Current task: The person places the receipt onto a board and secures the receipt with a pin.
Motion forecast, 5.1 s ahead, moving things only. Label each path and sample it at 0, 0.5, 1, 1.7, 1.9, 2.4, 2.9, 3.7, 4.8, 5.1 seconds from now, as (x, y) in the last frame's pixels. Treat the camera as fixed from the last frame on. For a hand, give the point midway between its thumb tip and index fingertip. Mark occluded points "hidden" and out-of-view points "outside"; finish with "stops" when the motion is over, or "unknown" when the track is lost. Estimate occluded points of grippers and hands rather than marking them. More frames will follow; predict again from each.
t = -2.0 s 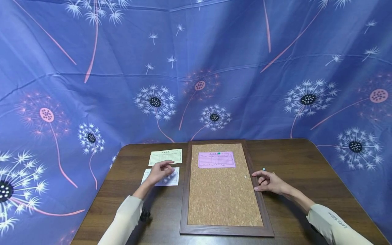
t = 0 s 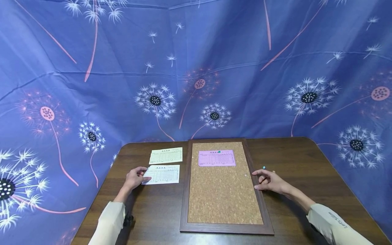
white receipt: (161, 174) (161, 175) (158, 175) (157, 172) (159, 170) (172, 166) (183, 165) (201, 168) (214, 173) (217, 175)
left hand: (151, 176) (149, 177) (146, 177) (145, 176) (147, 173) (160, 169) (170, 167) (188, 169) (199, 174) (200, 175)
right hand: (259, 183) (260, 182) (260, 183) (260, 183) (259, 183) (259, 183) (260, 181) (232, 170) (238, 170) (238, 171)

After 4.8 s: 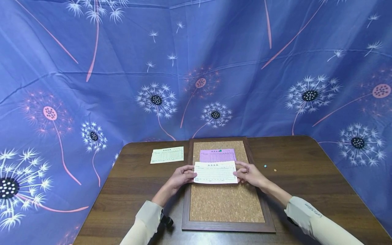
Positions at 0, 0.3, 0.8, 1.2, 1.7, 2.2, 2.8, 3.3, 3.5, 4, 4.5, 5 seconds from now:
right hand: (239, 169) (240, 170) (240, 171) (241, 171) (241, 171) (242, 172) (248, 174) (256, 173) (259, 174) (269, 173) (273, 171) (270, 168)

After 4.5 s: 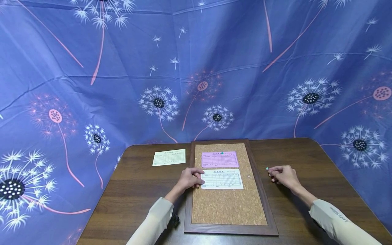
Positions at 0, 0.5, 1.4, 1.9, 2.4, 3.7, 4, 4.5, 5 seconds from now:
light blue pin: (267, 168) (267, 168) (264, 166) (265, 169) (264, 174) (265, 176) (264, 177) (265, 178) (250, 176)
right hand: (275, 174) (272, 171) (271, 169) (272, 172) (271, 176) (271, 178) (270, 178) (272, 179) (257, 176)

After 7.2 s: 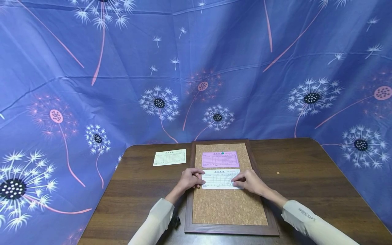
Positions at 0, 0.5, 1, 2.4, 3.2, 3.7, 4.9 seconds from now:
light blue pin: (232, 182) (228, 172) stops
right hand: (237, 184) (233, 175) (230, 171) (230, 172) (231, 171) (231, 172) (241, 184)

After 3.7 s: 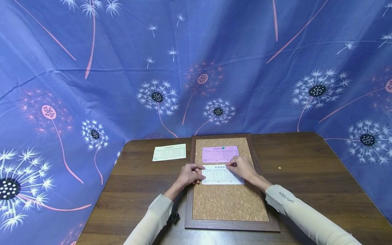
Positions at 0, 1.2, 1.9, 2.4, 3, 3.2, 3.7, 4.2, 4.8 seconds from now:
pale yellow receipt: (169, 152) (169, 152) (169, 152) (169, 152) (169, 152) (169, 152) (171, 153) (171, 152) (173, 160)
left hand: (209, 175) (209, 176) (209, 177) (208, 176) (195, 166) (185, 161) (164, 154) (163, 156) (165, 165)
right hand: (231, 168) (241, 181) (262, 180) (267, 183) stops

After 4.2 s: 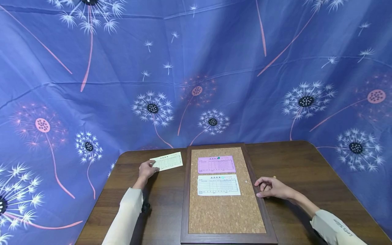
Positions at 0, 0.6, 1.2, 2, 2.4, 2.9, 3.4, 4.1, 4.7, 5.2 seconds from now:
pale yellow receipt: (166, 162) (168, 170) (166, 183) (164, 186) (162, 185) (159, 187) (157, 184) (167, 181) (178, 184) (191, 188)
left hand: (159, 166) (160, 175) (158, 189) (154, 187) (151, 191) (149, 189) (145, 188) (155, 184) (167, 186) (179, 189)
right hand: (262, 193) (262, 193) (262, 193) (263, 193) (263, 193) (263, 193) (263, 193) (263, 192) (261, 192) (238, 187)

